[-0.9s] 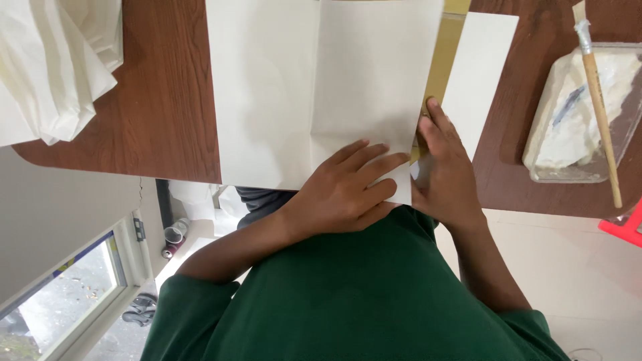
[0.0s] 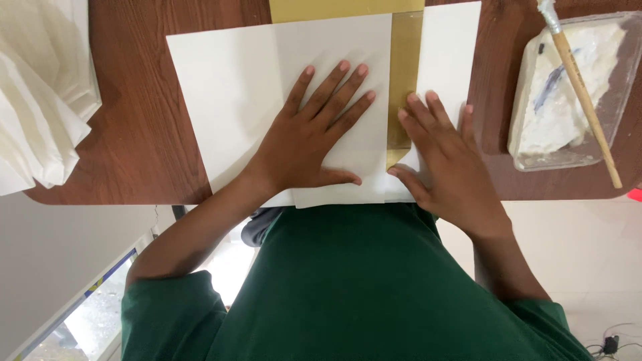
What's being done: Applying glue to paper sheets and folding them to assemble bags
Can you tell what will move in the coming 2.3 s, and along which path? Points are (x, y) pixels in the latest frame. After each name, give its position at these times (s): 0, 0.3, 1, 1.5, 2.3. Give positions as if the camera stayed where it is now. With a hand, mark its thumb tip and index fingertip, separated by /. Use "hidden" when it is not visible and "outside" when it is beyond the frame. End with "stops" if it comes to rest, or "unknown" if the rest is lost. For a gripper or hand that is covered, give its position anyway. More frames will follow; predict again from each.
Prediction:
white paper sheet: (343, 108) (341, 108) (340, 111) (340, 114) (336, 122)
left hand: (372, 185)/(377, 93) (372, 190)/(379, 95) (376, 190)/(379, 94) (382, 124)/(396, 55) (381, 127)/(383, 45)
right hand: (392, 170)/(401, 112) (391, 167)/(394, 113) (390, 166)/(387, 120) (391, 165)/(398, 115) (418, 148)/(440, 113)

